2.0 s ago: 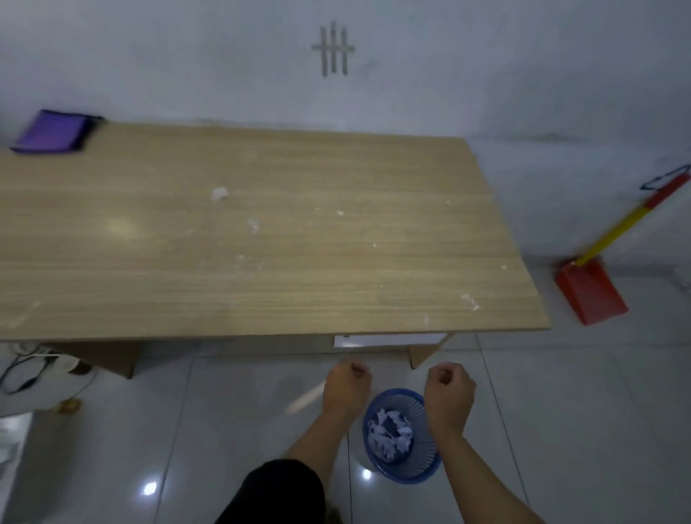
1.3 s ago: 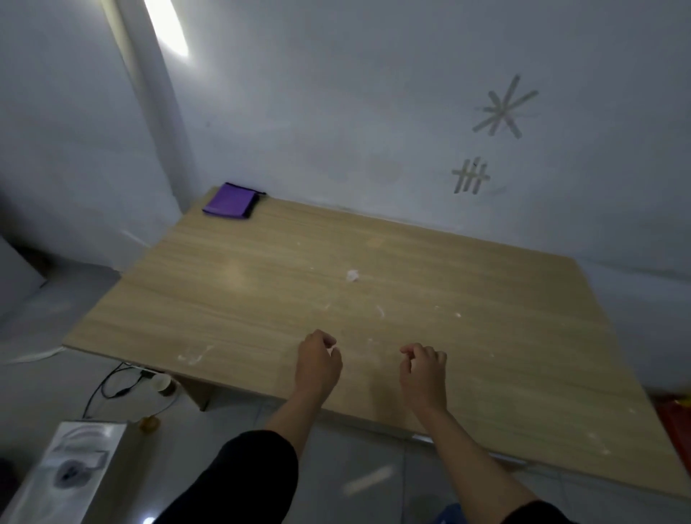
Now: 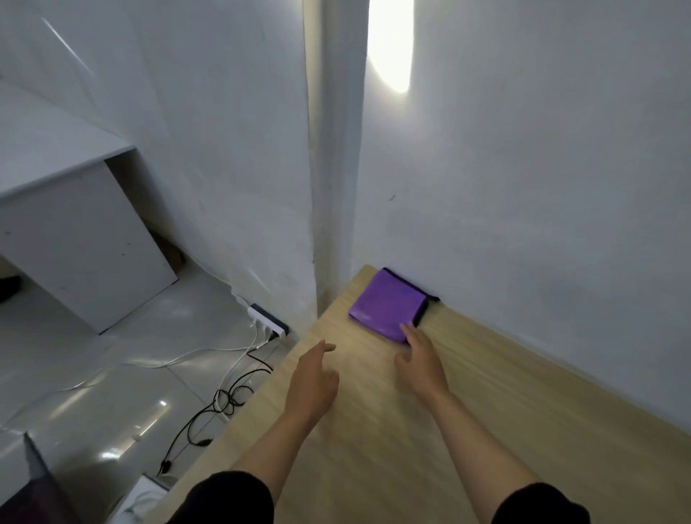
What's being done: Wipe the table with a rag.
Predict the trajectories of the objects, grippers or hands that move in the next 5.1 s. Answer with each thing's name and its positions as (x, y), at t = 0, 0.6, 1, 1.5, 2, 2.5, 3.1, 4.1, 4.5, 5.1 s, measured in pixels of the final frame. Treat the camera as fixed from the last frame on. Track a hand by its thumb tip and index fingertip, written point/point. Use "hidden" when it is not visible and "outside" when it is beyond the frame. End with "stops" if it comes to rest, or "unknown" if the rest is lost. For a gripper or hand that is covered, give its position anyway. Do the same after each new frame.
purple rag with black trim: (390, 306) (355, 348) (353, 417) (304, 454) (430, 364) (439, 331) (415, 422) (289, 482) outside outside
left hand: (335, 369)/(333, 343) (349, 329)/(363, 343) (334, 398)/(351, 393) (274, 391)/(284, 381) (324, 363)/(325, 340) (353, 356)/(352, 333) (315, 421)/(319, 388) outside/(177, 484) outside/(217, 513) outside
right hand: (401, 353)/(403, 323) (361, 366)/(358, 356) (361, 395)/(381, 378) (266, 457)/(286, 418) (406, 345)/(434, 341) (424, 324)/(438, 308) (391, 437)/(402, 404) (238, 509)/(264, 459) outside outside

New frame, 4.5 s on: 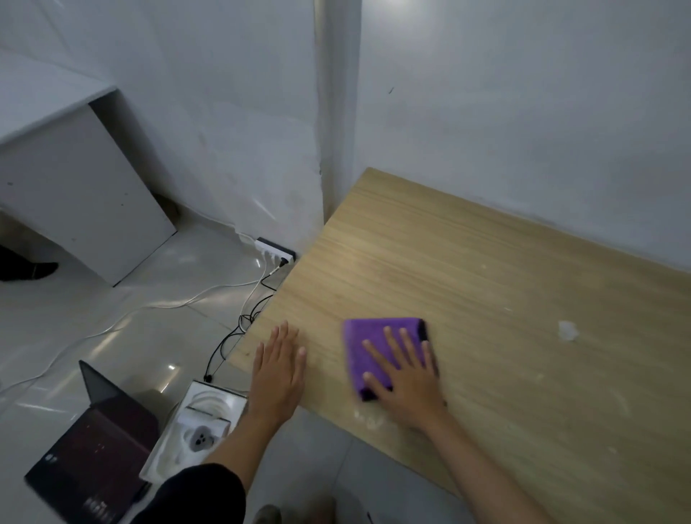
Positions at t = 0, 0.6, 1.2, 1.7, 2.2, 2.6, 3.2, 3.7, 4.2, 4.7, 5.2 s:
purple rag with black trim: (390, 358) (505, 417) (526, 374) (482, 310) (466, 252) (510, 246) (547, 261) (576, 336) (504, 339) (457, 381) (529, 455)
left hand: (300, 351)/(294, 324) (374, 386)/(358, 354) (435, 371)/(432, 327) (473, 311)/(472, 299) (490, 255)/(467, 245) (520, 251)/(519, 238) (570, 263)/(560, 250) (597, 353)/(589, 335) (535, 351)/(505, 322) (487, 395)/(456, 352) (564, 476)/(512, 415)
right hand: (368, 375)/(371, 338) (483, 433)/(480, 394) (501, 379)/(506, 348) (458, 327)/(455, 309) (592, 319)/(602, 300) (602, 327)/(615, 303) (625, 339)/(639, 313) (645, 377)/(644, 352) (644, 405)/(633, 382) (686, 460)/(660, 426) outside/(656, 449)

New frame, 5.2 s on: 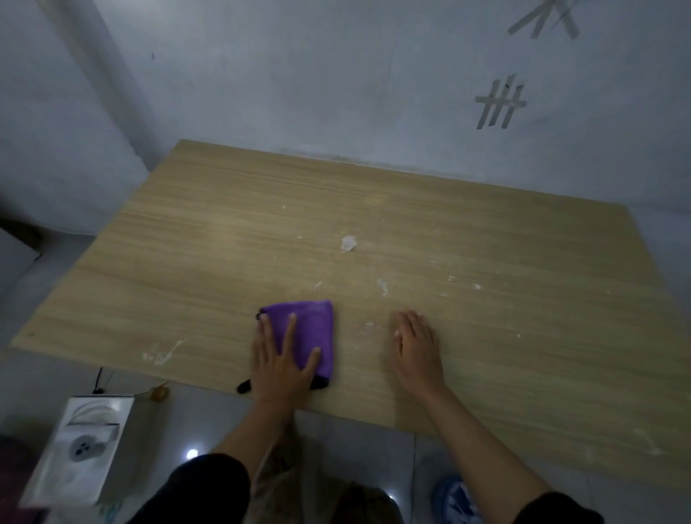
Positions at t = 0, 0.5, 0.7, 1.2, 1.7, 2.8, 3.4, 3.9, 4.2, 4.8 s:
purple rag with black trim: (295, 345) (360, 359) (354, 352) (375, 268) (439, 220) (394, 210) (409, 281) (414, 320) (414, 369) (339, 384)
left hand: (316, 351)/(286, 319) (338, 328)/(347, 317) (313, 294)/(322, 289) (290, 256)/(292, 255) (313, 211)/(315, 210) (372, 197)/(370, 191) (383, 266)/(376, 255) (357, 308)/(349, 289) (337, 332)/(332, 308) (326, 364)/(326, 338)
right hand: (402, 330)/(399, 313) (357, 359)/(365, 342) (342, 364)/(349, 332) (345, 281)/(366, 266) (415, 217)/(433, 213) (372, 224)/(383, 206) (388, 291)/(388, 270) (394, 327)/(393, 313) (393, 375)/(393, 355) (318, 406)/(318, 374)

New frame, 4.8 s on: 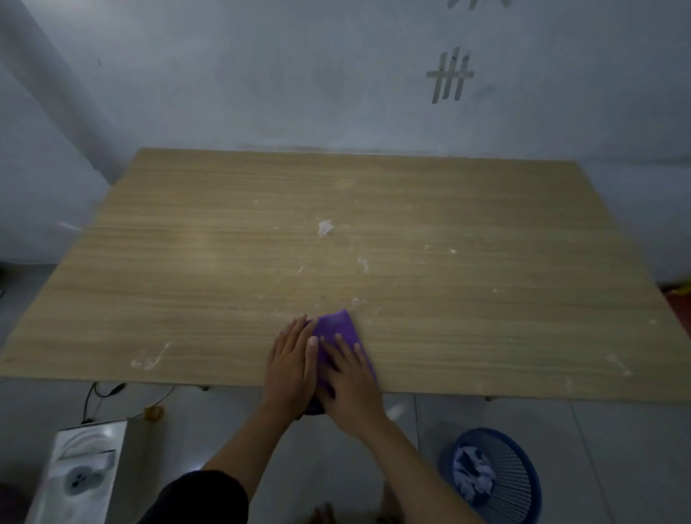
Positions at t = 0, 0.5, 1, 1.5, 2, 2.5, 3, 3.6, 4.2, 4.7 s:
purple rag with black trim: (333, 360) (406, 302) (422, 253) (384, 204) (430, 175) (504, 169) (555, 174) (571, 247) (556, 273) (522, 244)
left hand: (317, 338)/(314, 317) (432, 318)/(417, 286) (462, 261)/(428, 256) (414, 206)/(398, 194) (453, 176)/(440, 166) (518, 176)/(517, 164) (565, 182)/(568, 176) (549, 215)/(562, 236) (458, 259)/(450, 250) (416, 261)/(408, 246)
right hand: (315, 383)/(311, 354) (441, 287)/(421, 278) (530, 286)/(510, 283) (539, 245)/(530, 244) (538, 216)/(531, 217) (560, 204)/(557, 208) (574, 209)/(568, 205) (547, 245)/(557, 227) (531, 270)/(538, 248) (509, 240)/(510, 223)

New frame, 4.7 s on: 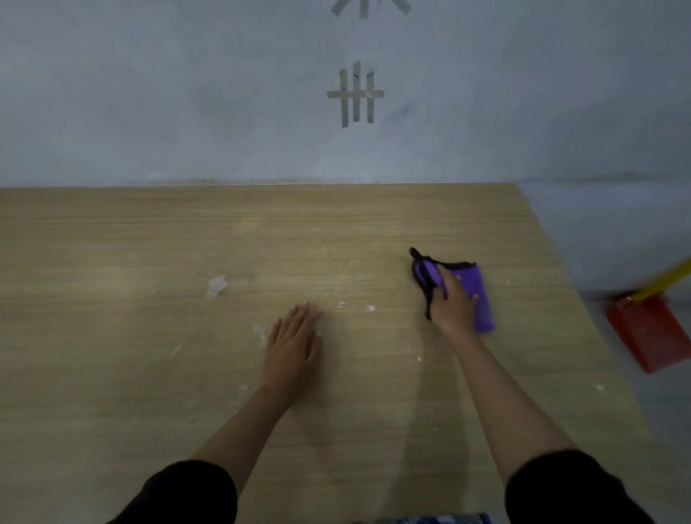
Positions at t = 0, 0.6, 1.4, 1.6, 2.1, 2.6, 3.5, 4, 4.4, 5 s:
purple rag with black trim: (455, 293) (376, 369) (405, 453) (415, 467) (399, 437) (353, 334) outside (534, 365) (489, 323) (619, 498)
left hand: (318, 334)/(317, 306) (249, 375)/(254, 339) (279, 426)/(293, 377) (304, 435)/(317, 381) (346, 426)/(354, 377) (386, 372)/(362, 332) outside (527, 363)/(524, 355) (515, 341)/(510, 317) outside
right hand: (439, 289)/(441, 266) (362, 371)/(359, 335) (390, 461)/(390, 411) (393, 482)/(397, 429) (375, 440)/(389, 399) (504, 485)/(510, 451) outside outside/(624, 511) (659, 501)/(684, 483) outside

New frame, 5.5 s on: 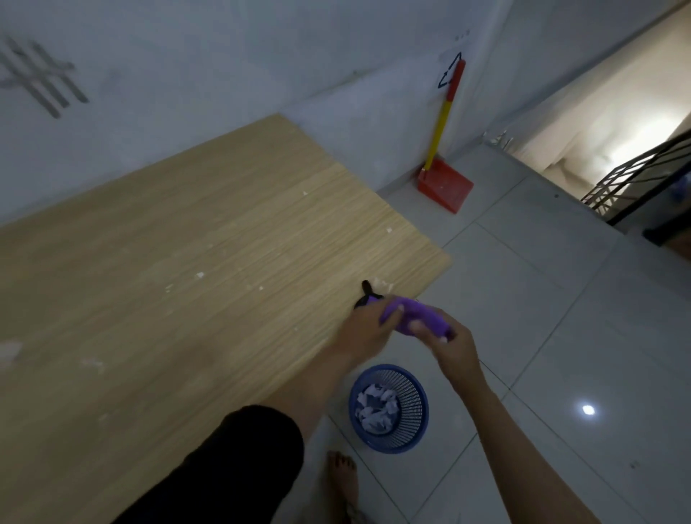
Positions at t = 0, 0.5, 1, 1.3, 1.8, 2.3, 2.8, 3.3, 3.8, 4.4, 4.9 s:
purple rag with black trim: (406, 317) (270, 357) (166, 417) (105, 451) (173, 390) (319, 285) (421, 245) (334, 237) (259, 220) (227, 174) (181, 178)
left hand: (402, 306)/(408, 306) (191, 371)/(193, 345) (19, 504)/(35, 470) (12, 510)/(29, 473) (124, 417)/(134, 385) (221, 310)/(228, 281) (283, 267)/(280, 245) (264, 260)/(259, 246) (203, 241)/(197, 229) (174, 202)/(170, 192) (154, 195)/(151, 202)
right hand: (409, 322)/(409, 315) (234, 396)/(268, 386) (124, 474)/(141, 420) (83, 519)/(78, 462) (138, 447)/(137, 398) (284, 300)/(302, 277) (387, 241)/(410, 224) (311, 261)/(314, 237) (247, 247)/(241, 226) (211, 193)/(215, 168) (160, 195)/(161, 187)

